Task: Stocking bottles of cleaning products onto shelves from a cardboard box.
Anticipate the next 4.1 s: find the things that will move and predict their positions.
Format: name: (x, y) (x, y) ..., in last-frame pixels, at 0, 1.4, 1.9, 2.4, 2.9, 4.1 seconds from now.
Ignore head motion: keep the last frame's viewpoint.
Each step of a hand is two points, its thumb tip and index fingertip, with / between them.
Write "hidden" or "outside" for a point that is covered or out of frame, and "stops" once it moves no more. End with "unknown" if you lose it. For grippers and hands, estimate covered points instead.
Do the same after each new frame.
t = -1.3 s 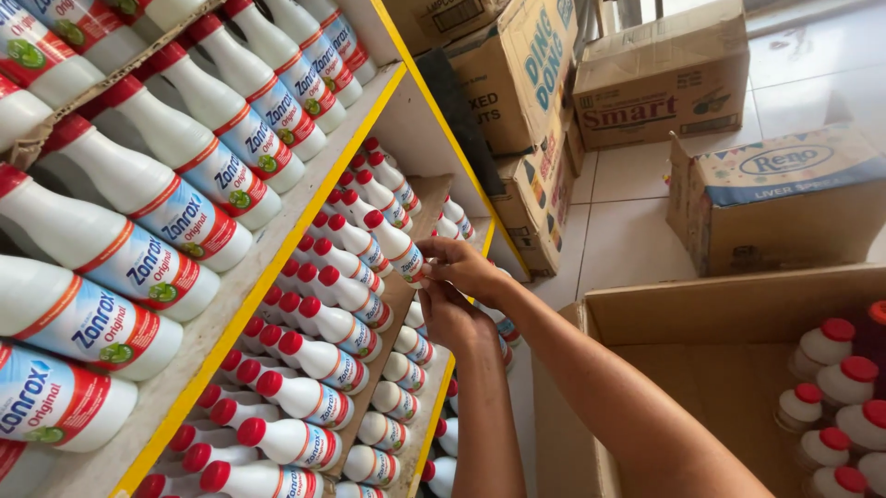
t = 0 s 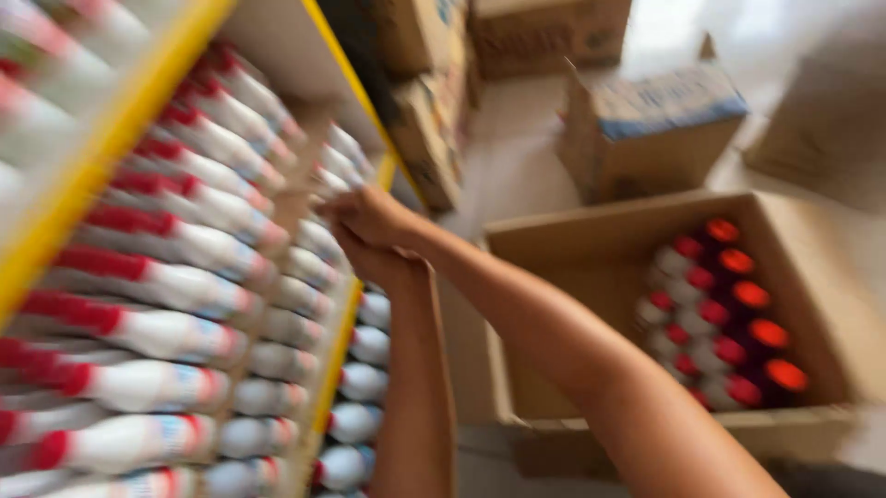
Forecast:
small white Zonrox bottle: (653, 308) (613, 262) (616, 250) (629, 244) (590, 174) (132, 274)
left hand: (329, 231)/(331, 202) (619, 297)/(601, 266) (600, 286)/(608, 270) (608, 279)/(619, 250) (572, 206)/(556, 176) (313, 239)/(313, 204)
right hand: (334, 214)/(316, 209) (605, 235)/(611, 233) (606, 254)/(612, 258) (633, 266)/(617, 256) (589, 190)/(580, 162) (309, 220)/(286, 193)

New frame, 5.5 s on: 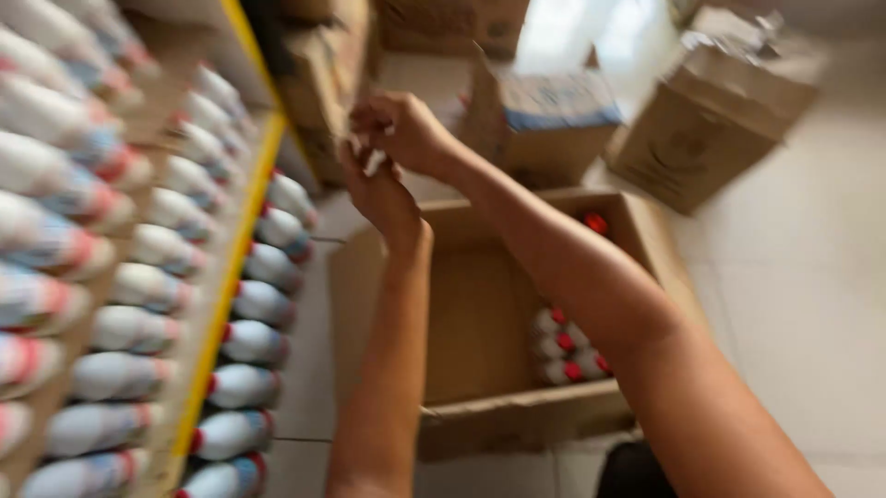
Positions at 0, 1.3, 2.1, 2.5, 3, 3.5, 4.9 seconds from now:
small white Zonrox bottle: hidden (528, 246) (529, 238) (537, 197) (361, 108) (139, 95) hidden
left hand: (380, 155)/(353, 131) (507, 242)/(521, 254) (508, 233)/(527, 246) (509, 191)/(522, 201) (336, 161)/(344, 147) (216, 156)/(192, 135) (338, 137)/(324, 108)
right hand: (365, 138)/(355, 116) (528, 221)/(526, 197) (526, 260)/(522, 253) (533, 222)/(525, 202) (362, 148)/(364, 113) (179, 138)/(172, 98) (336, 126)/(321, 106)

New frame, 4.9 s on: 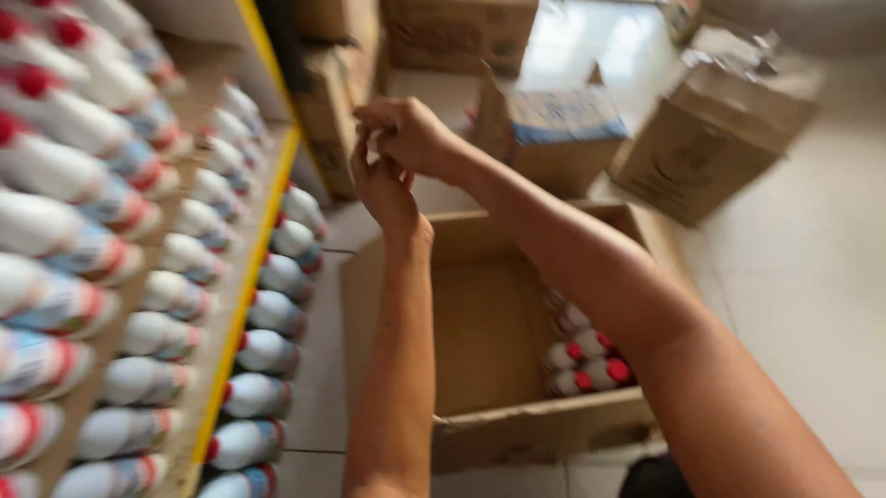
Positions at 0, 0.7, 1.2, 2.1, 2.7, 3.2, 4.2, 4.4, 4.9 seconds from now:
small white Zonrox bottle: (563, 356) (548, 348) (536, 293) (537, 272) (414, 136) (222, 83) (162, 69) (156, 69) (151, 69)
left hand: (380, 152)/(365, 127) (507, 311)/(516, 315) (528, 283)/(541, 298) (520, 269)/(535, 285) (381, 155)/(403, 162) (249, 141)/(239, 125) (202, 147)/(203, 117) (200, 148)/(208, 114) (352, 156)/(360, 169)
right hand: (375, 143)/(360, 125) (549, 343)/(554, 331) (563, 279)/(556, 264) (551, 262)/(545, 255) (419, 156)/(417, 128) (223, 100)/(225, 83) (191, 110)/(166, 79) (198, 116)/(164, 81) (347, 146)/(336, 113)

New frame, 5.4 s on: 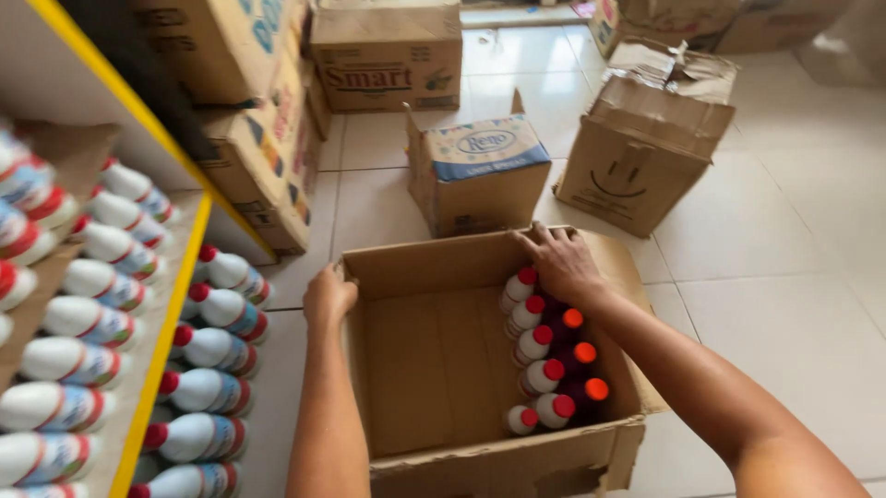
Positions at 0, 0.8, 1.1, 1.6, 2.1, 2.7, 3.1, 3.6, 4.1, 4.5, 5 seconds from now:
small white Zonrox bottle: (522, 419) (522, 419) (522, 419) (522, 419) (522, 419) (522, 419) (522, 419) (468, 274) (496, 217) (502, 223) (359, 160)
large open cardboard box: (478, 360) (502, 331) (504, 338) (491, 293) (448, 246) (439, 247) (439, 236) (457, 245) stops
Reno liver spread carton: (480, 173) (480, 173) (480, 173) (482, 161) (464, 122) stops
left hand: (356, 280)/(335, 267) (367, 385)/(330, 399) (358, 423)/(340, 425) (351, 352)/(334, 355) (340, 296)/(323, 305) (355, 294)/(349, 297) (354, 288)/(345, 291) (443, 245)/(435, 248) (476, 234)/(474, 233) (473, 250)/(482, 246) (350, 208)/(351, 199)
right hand: (534, 261)/(516, 230) (562, 229)/(556, 215) (547, 256)/(549, 241) (543, 226)/(548, 211) (524, 178)/(528, 175) (519, 201)/(513, 180) (481, 294)/(473, 291) (478, 266)/(472, 262) (496, 213)/(494, 210) (500, 221)/(500, 214) (376, 179)/(366, 152)

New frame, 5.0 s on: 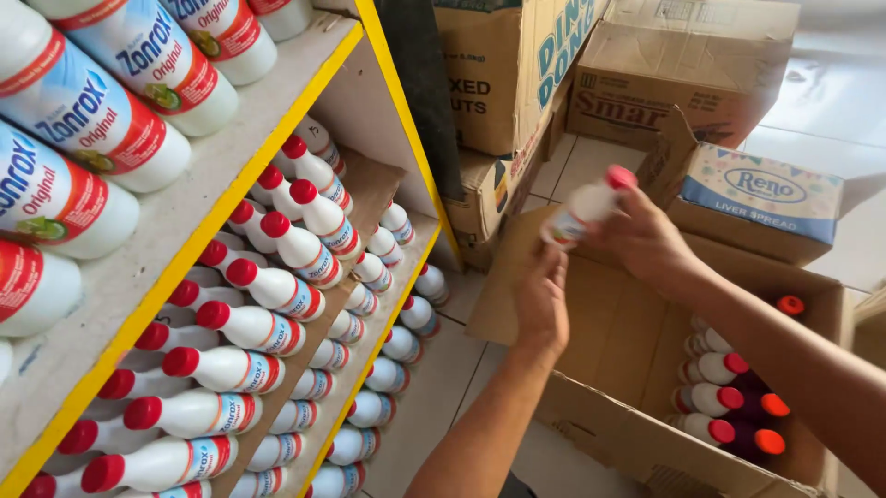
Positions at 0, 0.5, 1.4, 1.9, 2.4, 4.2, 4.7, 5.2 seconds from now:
small white Zonrox bottle: (586, 210) (372, 185) (334, 165) (325, 157) hidden (343, 229) stops
medium white Zonrox bottle: (706, 429) (706, 429) (706, 429) (706, 429) hidden hidden hidden (453, 259)
left hand: (549, 246)/(553, 234) (410, 240)/(382, 207) (379, 243)/(362, 210) (377, 241)/(365, 215) (490, 232)/(498, 220) unknown
right hand: (592, 228)/(593, 193) (390, 205)/(381, 155) (361, 196)/(358, 166) (347, 194)/(356, 178) (449, 219)/(447, 214) unknown

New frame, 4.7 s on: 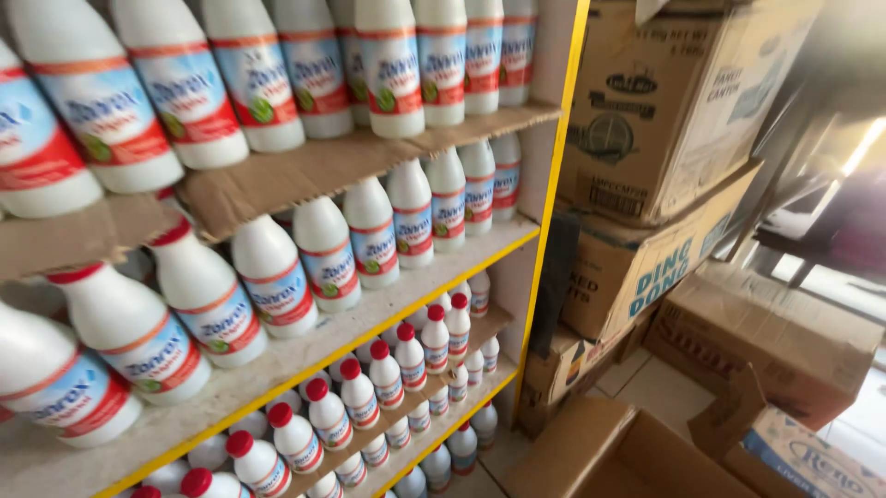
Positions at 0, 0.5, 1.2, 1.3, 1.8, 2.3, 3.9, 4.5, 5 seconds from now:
medium white Zonrox bottle: hidden (591, 390) (308, 72) (308, 75) (308, 68) (319, 68) hidden hidden hidden

